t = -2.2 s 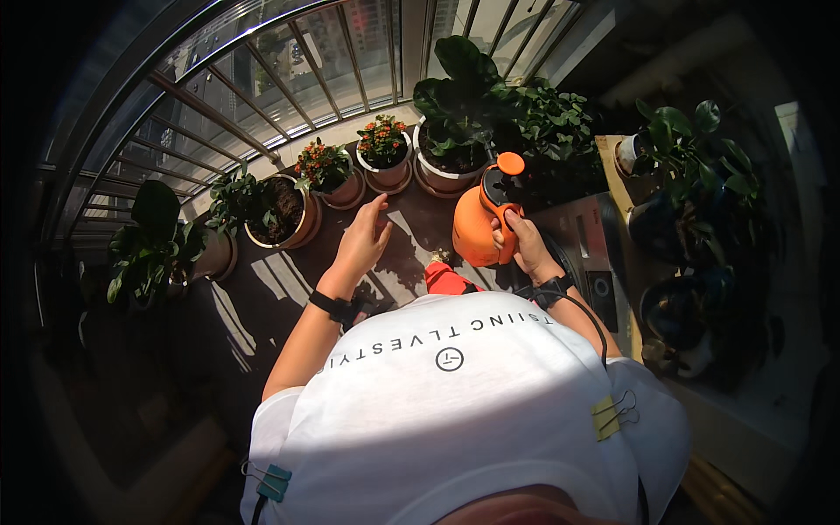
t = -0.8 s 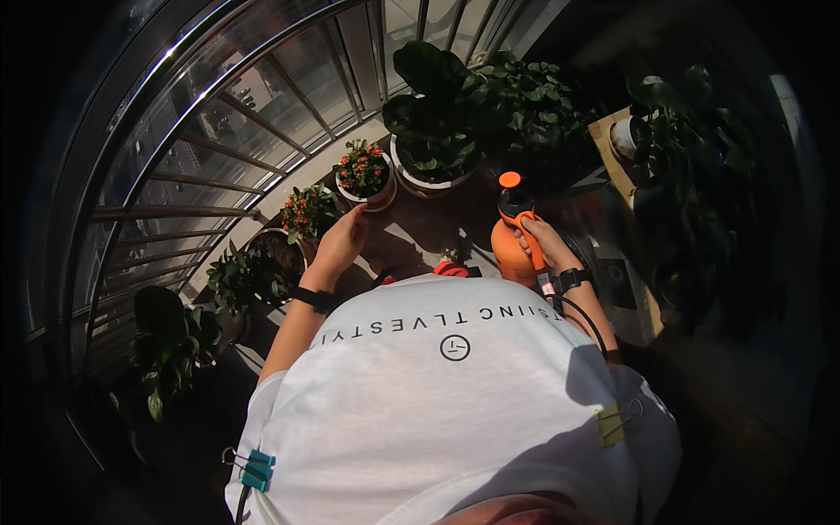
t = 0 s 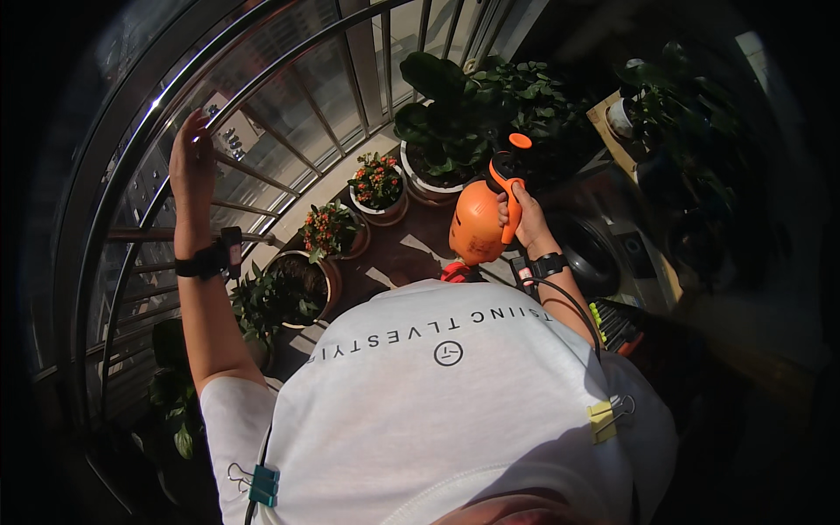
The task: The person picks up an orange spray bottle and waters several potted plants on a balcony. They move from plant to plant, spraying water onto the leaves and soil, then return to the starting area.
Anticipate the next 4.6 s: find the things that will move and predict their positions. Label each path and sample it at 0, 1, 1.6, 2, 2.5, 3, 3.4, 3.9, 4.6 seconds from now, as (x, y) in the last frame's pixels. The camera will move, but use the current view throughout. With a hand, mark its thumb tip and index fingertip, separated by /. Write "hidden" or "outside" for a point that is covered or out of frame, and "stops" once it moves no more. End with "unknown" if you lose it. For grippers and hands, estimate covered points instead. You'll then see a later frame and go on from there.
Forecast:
orange pump spray bottle: (484, 214) (535, 227) (543, 213) (540, 176) (546, 163) (556, 143) (557, 129) (560, 110) (555, 96)
left hand: (210, 135)/(203, 112) (273, 79)/(259, 64) (296, 63)/(291, 51) (303, 59)/(298, 51) (301, 58)/(297, 51) (299, 58)/(294, 53) (296, 61)/(290, 54) stops
right hand: (517, 183)/(503, 199) (569, 204)/(554, 214) (567, 190)/(552, 202) (557, 150)/(546, 165) (562, 134)/(553, 147) (576, 112)/(564, 125) (586, 103)/(572, 109) (602, 87)/(589, 87) (597, 71)/(581, 72)

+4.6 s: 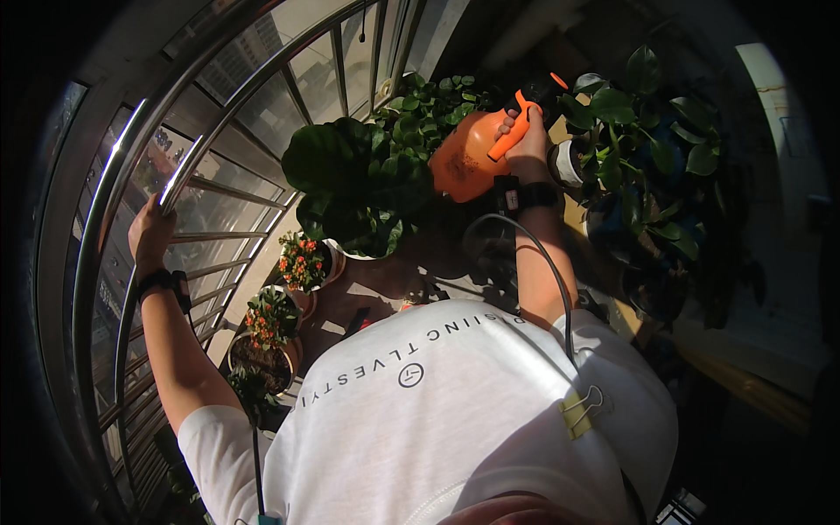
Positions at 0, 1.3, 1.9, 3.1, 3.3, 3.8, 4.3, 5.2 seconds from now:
orange pump spray bottle: (479, 151) (461, 127) (478, 188) (442, 328) (427, 332) (389, 337) (431, 342) (482, 334)
left hand: (166, 208)/(160, 197) (165, 210)/(159, 202) (169, 207)/(162, 197) (174, 196)/(170, 184) stops
right hand: (535, 105)/(513, 110) (519, 93)/(498, 97) (522, 149)/(500, 165) (445, 307)/(442, 319) (427, 318)/(426, 329) (398, 321)/(395, 334) (473, 320)/(454, 332) (544, 321)/(515, 331)

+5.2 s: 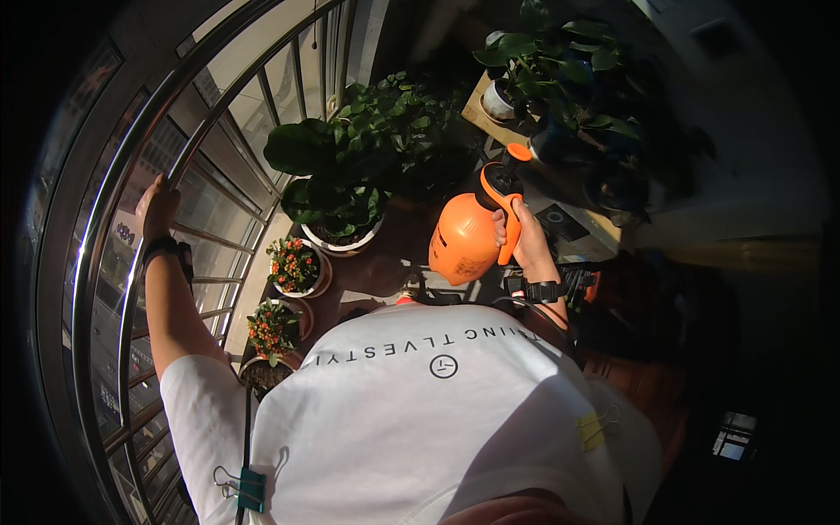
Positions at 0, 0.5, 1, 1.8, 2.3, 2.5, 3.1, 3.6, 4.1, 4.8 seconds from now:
orange pump spray bottle: (472, 231) (542, 196) (562, 179) (607, 138) (624, 126) (608, 116) (585, 115) (569, 164) (557, 200) (679, 208)
left hand: (170, 189)/(165, 181) (166, 191)/(164, 182) (164, 196)/(162, 186) (162, 197)/(157, 193) (161, 202)/(153, 188) (162, 201)/(154, 186) (161, 202)/(153, 190) (165, 195)/(160, 187) (165, 189)/(161, 183) (160, 202)/(149, 191)
right hand: (520, 199)/(500, 218) (606, 176)/(580, 185) (633, 156)/(604, 164) (689, 129)/(670, 121) (704, 116)/(685, 106) (690, 100)/(669, 91) (659, 87)/(638, 83) (646, 133)/(623, 134) (638, 175)/(614, 178) (735, 212)/(724, 201)

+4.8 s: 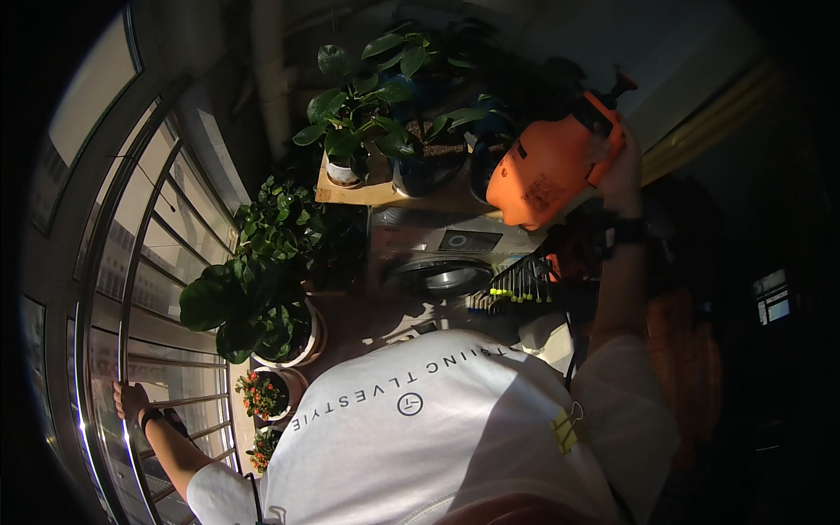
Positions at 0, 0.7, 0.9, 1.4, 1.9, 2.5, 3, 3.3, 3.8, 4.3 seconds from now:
orange pump spray bottle: (554, 164) (573, 151) (559, 156) (546, 190) (559, 231) (565, 216) (606, 153) (604, 147) (563, 140) (501, 135)
left hand: (130, 388)/(118, 382) (139, 391)/(114, 387) (138, 388)/(117, 387) (136, 394)/(116, 383) (131, 389)/(119, 382) (143, 394)/(117, 382) (256, 426)/(237, 426) (294, 422)/(281, 421) (294, 400)/(287, 399) (311, 458)/(304, 461)
right hand: (622, 122)/(601, 120) (638, 105)/(617, 106) (626, 108)/(607, 109) (625, 151)/(601, 152) (622, 194)/(602, 198) (628, 177)/(607, 184) (664, 115)/(645, 114) (659, 109)/(640, 109) (632, 89)/(611, 92) (564, 63)/(538, 77)

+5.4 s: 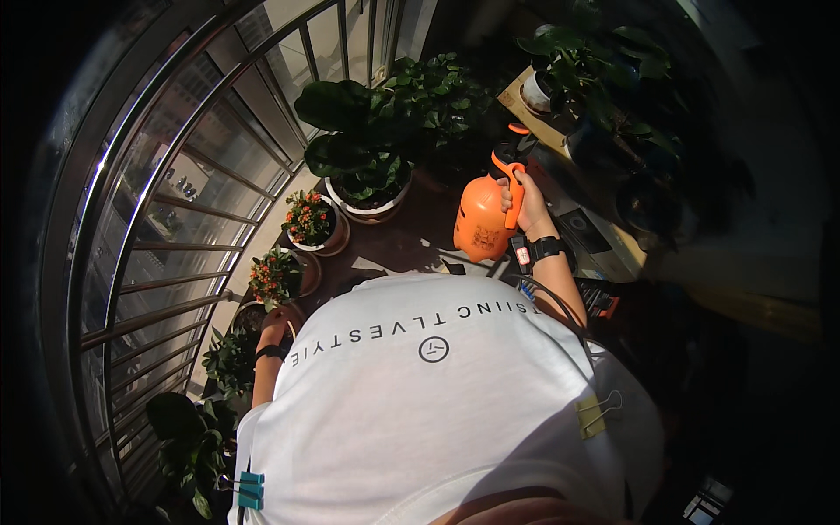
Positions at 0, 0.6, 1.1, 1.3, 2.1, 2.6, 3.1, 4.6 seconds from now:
orange pump spray bottle: (487, 211) (468, 156) (469, 96) (470, 96) (477, 222) (429, 261) (438, 252) (438, 250)
left hand: (286, 313)/(287, 310) (288, 338)/(287, 335) (317, 326)/(312, 322) (330, 336)/(324, 331) (359, 381)/(351, 377) (387, 438)/(381, 436) (410, 431)/(402, 429) (428, 419)/(417, 419)
right hand: (518, 170)/(502, 182) (500, 112)/(483, 125) (500, 52)/(482, 60) (494, 56)/(480, 56) (478, 175)/(472, 192) (429, 209)/(423, 228) (441, 207)/(435, 223) (436, 205)/(431, 222)

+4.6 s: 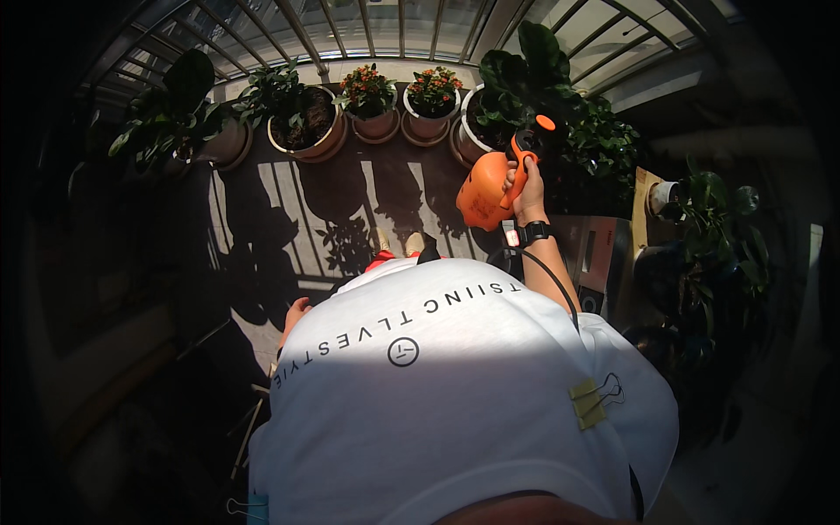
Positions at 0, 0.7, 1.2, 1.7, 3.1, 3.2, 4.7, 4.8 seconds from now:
orange pump spray bottle: (492, 185) (497, 190) (504, 184) (526, 158) (541, 176) (543, 174) (505, 205) (509, 210)
left hand: (313, 307)/(306, 299) (312, 298)/(308, 289) (299, 254)/(300, 246) (327, 195)/(334, 189) (382, 177)/(387, 173) (381, 178)/(387, 173) (309, 218)/(312, 212) (311, 221)/(314, 215)
right hand: (529, 157)/(511, 164) (527, 174)/(508, 181) (531, 180)/(515, 187) (537, 172)/(521, 180) (538, 189)/(533, 199) (540, 188)/(534, 197) (529, 195)/(512, 202) (531, 201)/(514, 207)

